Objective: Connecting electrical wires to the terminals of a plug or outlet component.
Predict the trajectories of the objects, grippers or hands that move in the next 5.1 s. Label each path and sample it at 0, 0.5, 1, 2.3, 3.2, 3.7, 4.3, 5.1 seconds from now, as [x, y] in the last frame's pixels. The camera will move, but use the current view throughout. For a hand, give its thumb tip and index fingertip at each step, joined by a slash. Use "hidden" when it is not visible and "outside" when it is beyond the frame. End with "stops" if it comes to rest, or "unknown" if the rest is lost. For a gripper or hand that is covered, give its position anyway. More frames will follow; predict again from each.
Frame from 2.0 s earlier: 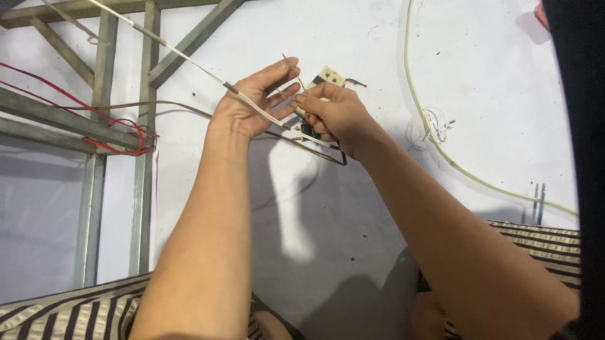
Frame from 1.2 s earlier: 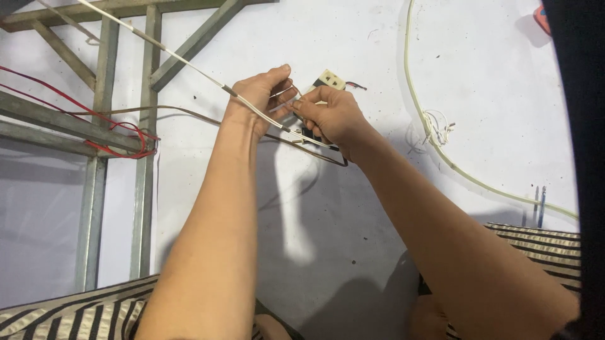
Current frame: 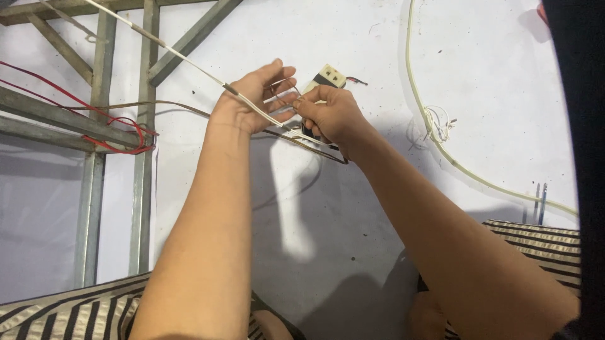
left hand: [281, 61]/[291, 72] [286, 56]/[284, 69] [283, 51]/[272, 80] [301, 69]/[300, 75] [314, 57]/[302, 73] [300, 51]/[296, 73] [303, 52]/[307, 55] [297, 64]/[288, 80]
right hand: [295, 102]/[302, 110] [292, 103]/[300, 110] [291, 105]/[299, 112] [312, 84]/[312, 91] [314, 75]/[318, 84] [317, 75]/[319, 84] [320, 74]/[321, 82] [317, 79]/[323, 90]

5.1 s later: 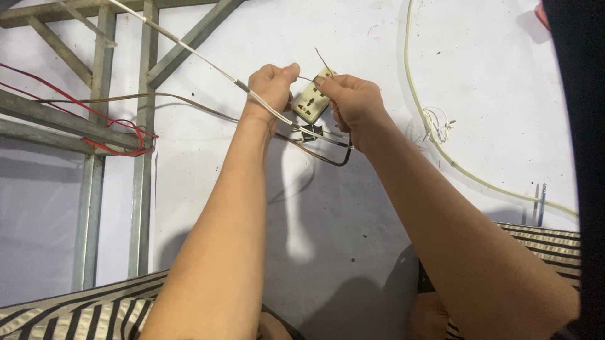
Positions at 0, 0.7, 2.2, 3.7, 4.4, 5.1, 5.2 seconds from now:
brown cable with stripped ends: [348, 155] [347, 153] [335, 149] [334, 150] [331, 150] [336, 142] [336, 140]
left hand: [296, 66]/[287, 81] [279, 75]/[283, 84] [275, 56]/[277, 85] [318, 87]/[313, 77] [315, 82]/[316, 75] [309, 76]/[317, 83] [303, 65]/[316, 76]
right hand: [316, 80]/[322, 91] [325, 85]/[313, 85] [320, 79]/[310, 77] [318, 82]/[311, 86] [316, 83]/[319, 86] [323, 88]/[332, 78] [318, 87]/[328, 78]

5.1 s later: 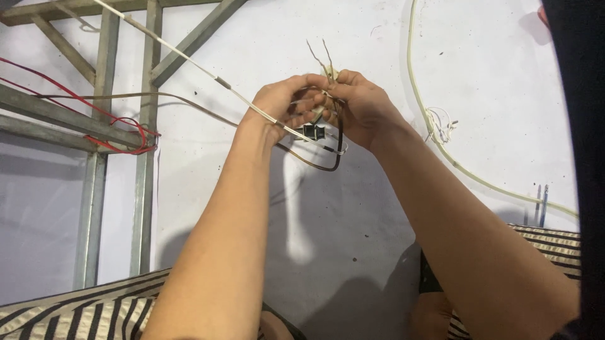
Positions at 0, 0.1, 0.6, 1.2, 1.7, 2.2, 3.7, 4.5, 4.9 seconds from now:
brown cable with stripped ends: [340, 142] [340, 140] [336, 139] [312, 130] [314, 132] [322, 119] [343, 137] [363, 129] [379, 136]
black two-pin plug with white cord: [314, 132] [314, 132] [314, 132] [314, 132] [314, 132] [336, 136] [380, 130] [411, 114] [416, 120]
left hand: [314, 76]/[322, 83] [308, 65]/[321, 76] [315, 70]/[314, 69] [287, 70]/[288, 72] [297, 76]/[302, 77] [298, 65]/[300, 67] [346, 81]/[348, 85] [342, 76]/[339, 73] [382, 95]/[371, 90]
right hand: [328, 88]/[337, 78] [323, 87]/[333, 78] [315, 93]/[322, 93] [331, 118]/[333, 122] [341, 148]/[349, 133] [353, 145]/[359, 138] [374, 125]/[375, 123] [386, 113]/[372, 114] [392, 111]/[379, 115]

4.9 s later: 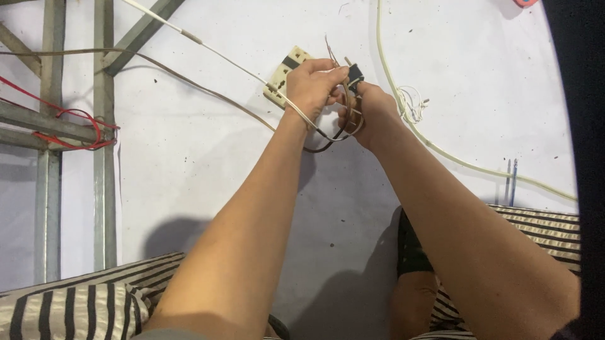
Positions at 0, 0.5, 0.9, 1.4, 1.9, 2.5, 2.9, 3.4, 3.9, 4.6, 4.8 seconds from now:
brown cable with stripped ends: [347, 115] [350, 141] [344, 136] [355, 138] [354, 138] [353, 135] [329, 125] [318, 132] [308, 134] stops
black two-pin plug with white cord: [354, 75] [346, 81] [351, 74] [358, 91] [351, 90] [354, 95] [345, 93] [335, 97] [329, 103] stops
left hand: [347, 70]/[336, 66] [359, 91]/[348, 98] [352, 86]/[351, 88] [355, 90]/[353, 90] [350, 91]/[351, 84] [359, 90]/[352, 89] [341, 77]/[335, 77] [326, 86]/[322, 68] [320, 83]/[322, 67] [321, 83]/[320, 62] [318, 83]/[317, 62]
right hand: [360, 88]/[347, 93] [356, 94]/[352, 99] [361, 82]/[358, 90] [361, 97]/[359, 101] [366, 98]/[358, 99] [369, 78]/[361, 91] [361, 86]/[350, 82] [339, 77]/[333, 85] [335, 88]/[328, 87] [335, 87]/[333, 87] [333, 85]/[328, 83]

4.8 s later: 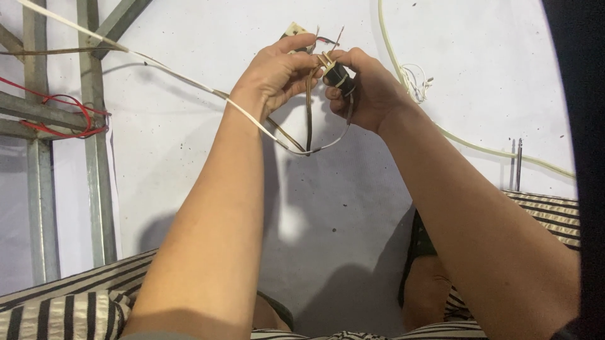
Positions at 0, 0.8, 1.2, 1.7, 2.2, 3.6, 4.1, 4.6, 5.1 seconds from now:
brown cable with stripped ends: [309, 118] [310, 115] [314, 117] [324, 115] [330, 117] [337, 122] [340, 121] [340, 114] [339, 113]
black two-pin plug with white cord: [338, 78] [339, 81] [342, 80] [341, 79] [343, 78] [342, 71] [345, 66] [348, 60] [352, 57]
left hand: [317, 63]/[316, 40] [318, 65]/[302, 51] [320, 68]/[326, 60] [317, 64]/[311, 49] [321, 63]/[320, 47] [327, 63]/[334, 51] [343, 49]/[343, 52] [339, 40]/[341, 42] [333, 33]/[337, 38]
right hand: [334, 64]/[328, 62] [332, 66]/[334, 71] [333, 70]/[332, 72] [335, 60]/[334, 67] [341, 64]/[344, 74] [347, 53]/[337, 56] [352, 58]/[343, 51] [361, 45]/[350, 39] [360, 41]/[352, 31]

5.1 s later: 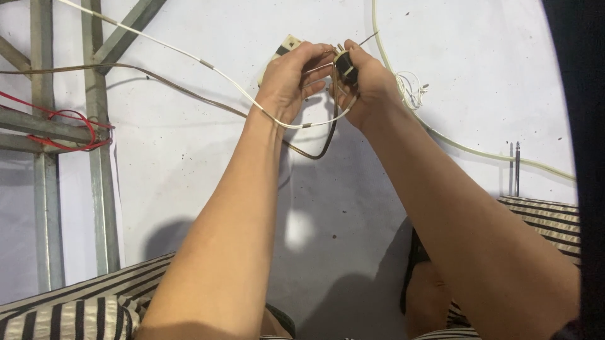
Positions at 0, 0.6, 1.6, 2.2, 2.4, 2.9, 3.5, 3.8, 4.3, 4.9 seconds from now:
brown cable with stripped ends: [335, 121] [335, 124] [331, 126] [331, 129] [330, 125] [328, 121] [322, 123] [321, 126] [322, 128] [326, 126]
black two-pin plug with white cord: [346, 67] [350, 73] [340, 78] [344, 88] [346, 84] [348, 73] [343, 73] [337, 79] [334, 87] [339, 84]
left hand: [326, 46]/[330, 49] [331, 55]/[338, 60] [330, 61]/[324, 69] [341, 61]/[339, 66] [338, 65]/[340, 70] [337, 51]/[337, 61] [330, 63]/[331, 69] [323, 65]/[322, 69] [325, 64]/[322, 70] [333, 49]/[333, 60]
right hand: [353, 51]/[346, 42] [351, 36]/[346, 67] [330, 62]/[346, 51] [339, 67]/[347, 73] [346, 61]/[344, 71] [351, 53]/[362, 54] [343, 57]/[352, 53] [337, 60]/[346, 55] [335, 65]/[343, 61] [343, 62]/[354, 59]

